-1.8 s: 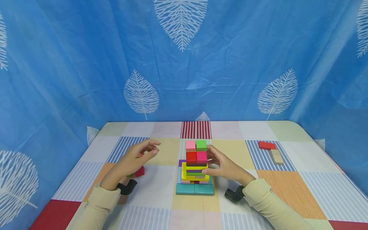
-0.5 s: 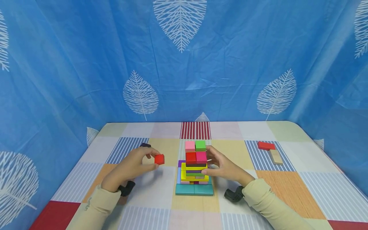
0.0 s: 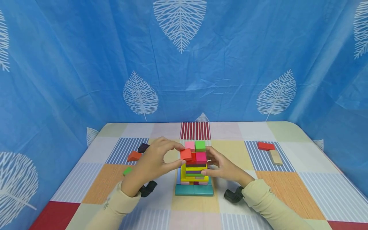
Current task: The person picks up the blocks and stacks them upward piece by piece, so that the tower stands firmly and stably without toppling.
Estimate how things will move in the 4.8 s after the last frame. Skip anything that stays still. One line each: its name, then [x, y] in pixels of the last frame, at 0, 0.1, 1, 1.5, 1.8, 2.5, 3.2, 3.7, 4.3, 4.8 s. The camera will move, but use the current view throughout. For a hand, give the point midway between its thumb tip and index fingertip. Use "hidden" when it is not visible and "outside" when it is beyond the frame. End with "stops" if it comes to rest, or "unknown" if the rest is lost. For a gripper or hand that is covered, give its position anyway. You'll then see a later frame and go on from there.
green cube block: [128, 171] [128, 171] [128, 171] [128, 171] [129, 172] [140, 166] [183, 146] [202, 153] stops
left hand: [185, 157] [188, 157] [174, 157] [140, 162] [131, 167] [143, 169] [184, 149] [203, 155] [195, 151] [189, 152]
right hand: [200, 161] [200, 161] [200, 161] [200, 161] [200, 161] [200, 161] [201, 161] [200, 161] [201, 159] [204, 149]

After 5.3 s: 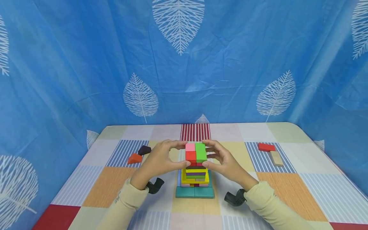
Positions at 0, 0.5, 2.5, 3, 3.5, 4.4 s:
plain wooden rectangular block: [277, 159] [277, 159] [276, 158] [263, 158] [243, 146] [200, 143]
left hand: [190, 154] [190, 153] [192, 166] [192, 165] [192, 156] [192, 153]
right hand: [203, 152] [204, 153] [279, 155] [270, 161] [248, 149] [207, 144]

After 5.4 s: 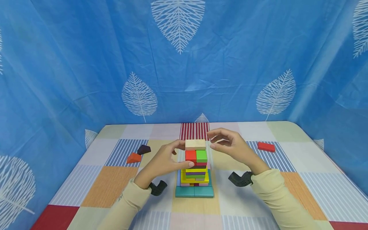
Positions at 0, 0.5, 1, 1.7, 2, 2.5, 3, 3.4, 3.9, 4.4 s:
red rectangular block: [266, 147] [266, 147] [266, 147] [266, 148] [265, 148] [261, 143] [248, 135] [233, 139] [218, 146] [202, 154]
right hand: [211, 140] [236, 138] [269, 134] [277, 150] [274, 150] [269, 145] [255, 138] [241, 141] [227, 148] [212, 156]

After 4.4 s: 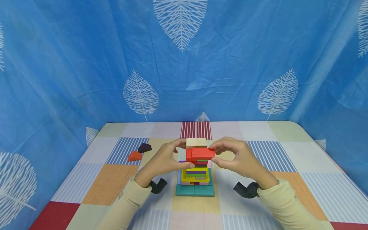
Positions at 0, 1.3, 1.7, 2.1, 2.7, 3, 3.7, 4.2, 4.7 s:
orange roof-shaped block: [135, 156] [135, 156] [135, 156] [135, 155] [141, 141] [152, 137] [190, 136] [199, 140] [199, 139]
left hand: [194, 154] [177, 134] [144, 142] [135, 157] [140, 143] [152, 135] [189, 135] [199, 138] [199, 138]
right hand: [213, 155] [210, 148] [208, 146] [206, 147] stops

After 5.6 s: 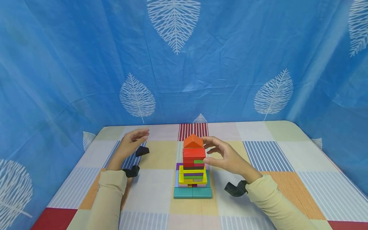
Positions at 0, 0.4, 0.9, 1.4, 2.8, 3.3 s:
dark purple roof-shaped block: [143, 151] [142, 150] [145, 149] [163, 134] [196, 151] [195, 150]
left hand: [148, 134] [142, 148] [145, 149] [162, 135] [194, 153] unknown

